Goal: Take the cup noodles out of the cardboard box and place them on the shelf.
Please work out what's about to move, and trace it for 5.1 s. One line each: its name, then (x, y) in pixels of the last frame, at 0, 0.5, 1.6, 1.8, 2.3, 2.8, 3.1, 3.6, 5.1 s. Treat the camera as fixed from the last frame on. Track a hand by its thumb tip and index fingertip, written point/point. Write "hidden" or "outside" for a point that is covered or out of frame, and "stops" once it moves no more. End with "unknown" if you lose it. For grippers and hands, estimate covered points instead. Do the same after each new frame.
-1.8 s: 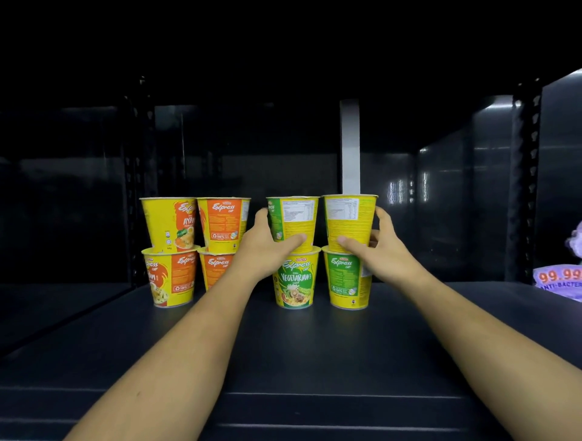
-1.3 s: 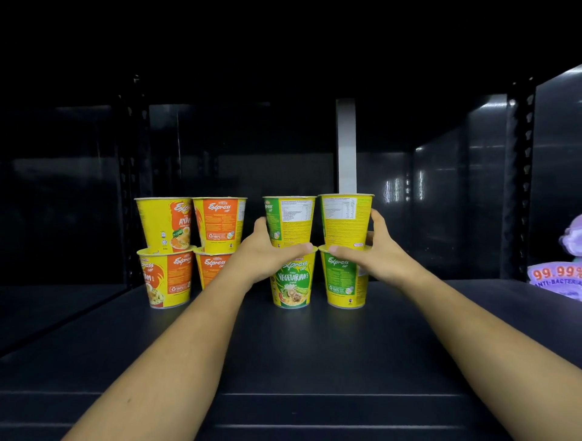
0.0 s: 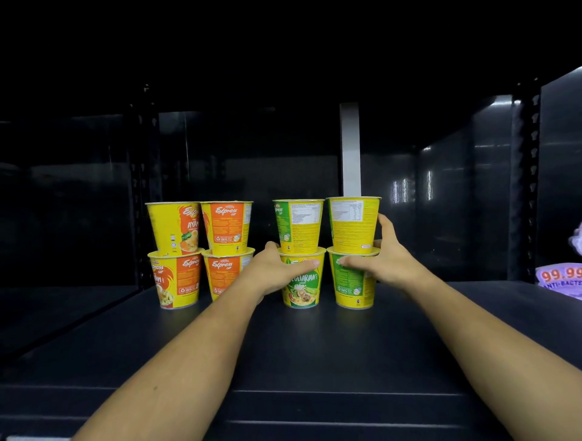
left hand: (321, 264)/(290, 253) (313, 281)/(278, 265) outside/(372, 432) outside unknown
right hand: (341, 263)/(370, 213) (343, 284)/(380, 237) outside/(420, 435) outside unknown

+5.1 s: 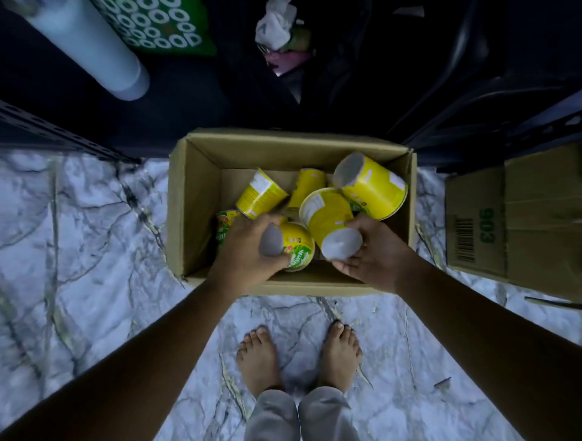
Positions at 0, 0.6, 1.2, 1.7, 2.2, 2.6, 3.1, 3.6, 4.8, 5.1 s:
yellow and green noodle cup: (288, 246) (260, 230) (267, 205) (264, 225) (270, 231) (260, 240) (299, 241) (289, 244) hidden hidden
yellow and green noodle cup: (331, 224) (321, 221) (322, 240) (313, 238) (311, 239) (325, 244) (346, 249) (347, 249) hidden hidden
left hand: (289, 261)/(280, 228) (267, 266)/(252, 212) (278, 239)/(256, 199) (278, 229)/(254, 207) (262, 256)/(263, 206) (275, 263)/(262, 211) (316, 270)/(305, 215) (311, 275)/(296, 217) unknown
right hand: (343, 224)/(335, 228) (308, 270)/(331, 199) (322, 251)/(327, 205) (314, 265)/(305, 229) (315, 264)/(311, 232) (328, 282)/(304, 217) (335, 281)/(332, 219) (331, 279)/(331, 214) unknown

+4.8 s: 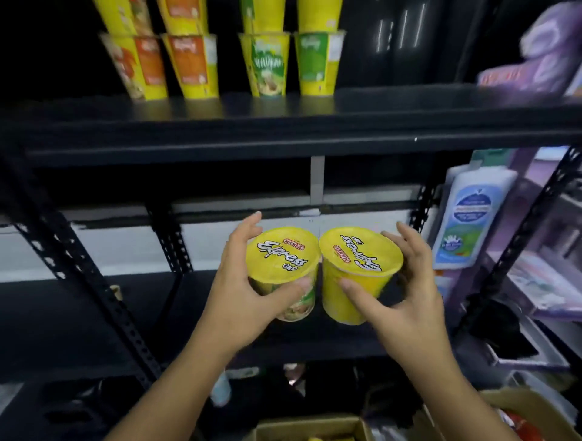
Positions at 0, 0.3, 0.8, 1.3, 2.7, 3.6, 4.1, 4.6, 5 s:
yellow and green noodle cup: (285, 273) (277, 144) (298, 49) (295, 60) (408, 60) (402, 63) stops
yellow and green noodle cup: (356, 275) (370, 147) (369, 50) (366, 55) (461, 56) (452, 61) stops
left hand: (310, 289)/(261, 214) (299, 135)/(235, 54) (330, 1)/outside (313, 65)/outside (424, 67)/(381, 29) (415, 75)/(384, 57) (415, 74)/(382, 63) (399, 90)/(375, 85) (334, 96)/(317, 91)
right hand: (347, 289)/(396, 227) (370, 141)/(429, 61) (367, 18)/outside (355, 59)/(387, 18) (454, 67)/(480, 28) (449, 76)/(458, 68) (450, 74)/(459, 77) (428, 86)/(441, 92) (355, 93)/(348, 92)

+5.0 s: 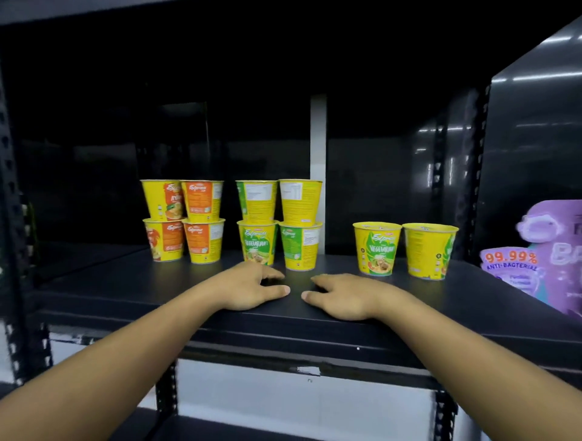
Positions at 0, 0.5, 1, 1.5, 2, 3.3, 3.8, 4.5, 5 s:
yellow and green noodle cup: (300, 201) (300, 201) (300, 201) (302, 201) (314, 202) (310, 202) stops
left hand: (289, 288)/(285, 274) (263, 283)/(265, 273) (248, 243)/(227, 225) (260, 243)/(250, 233) (268, 247)/(261, 235) (262, 246)/(258, 236) (260, 247)/(256, 238) (241, 278)/(243, 269) (209, 289)/(216, 284)
right hand: (302, 292)/(310, 280) (284, 289)/(295, 276) (285, 245)/(318, 239) (286, 247)/(311, 236) (299, 247)/(322, 240) (301, 254)/(321, 239) (301, 255)/(321, 245) (279, 277)/(298, 289) (219, 296)/(230, 280)

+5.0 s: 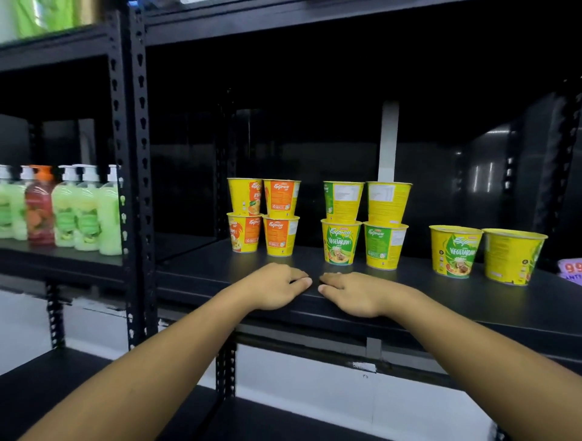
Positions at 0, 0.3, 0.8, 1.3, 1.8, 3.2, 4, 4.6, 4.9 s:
left hand: (310, 278)/(309, 275) (293, 279)/(292, 273) (306, 280)/(309, 276) (332, 248)/(323, 241) (347, 249)/(328, 231) (323, 312)/(331, 292) outside outside outside
right hand: (319, 285)/(320, 273) (308, 284)/(310, 271) (325, 283)/(327, 280) (368, 256)/(387, 250) (379, 243)/(396, 239) (340, 312)/(342, 292) outside outside outside

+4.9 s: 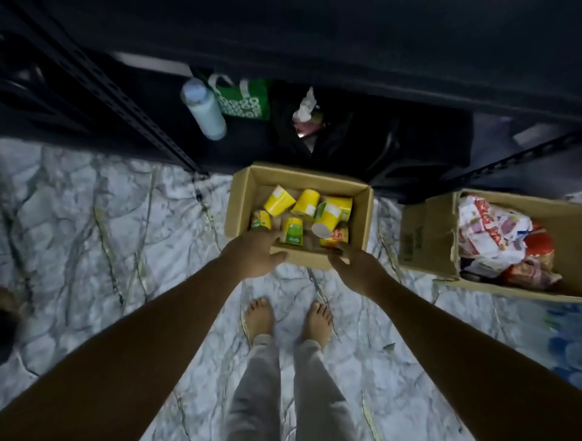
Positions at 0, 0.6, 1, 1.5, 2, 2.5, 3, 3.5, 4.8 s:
yellow and green noodle cup: (293, 231) (293, 231) (297, 234) (288, 227) (288, 223) (287, 225) (284, 226) (293, 218) hidden
yellow and green noodle cup: (326, 219) (326, 219) (324, 222) (321, 220) (311, 224) (310, 227) (316, 233) (335, 227) hidden
left hand: (287, 253)/(280, 230) (294, 236)/(298, 214) (258, 294)/(256, 291) (267, 243)/(269, 239) (294, 242)/(296, 219) (288, 239)/(293, 216) (292, 244)/(287, 214) (301, 247)/(292, 194) unknown
right hand: (330, 255)/(334, 243) (325, 215)/(337, 204) (320, 218)/(335, 208) (320, 240)/(326, 232) (310, 241)/(308, 224) (309, 245)/(303, 218) (312, 251)/(310, 216) (323, 254)/(333, 204) unknown

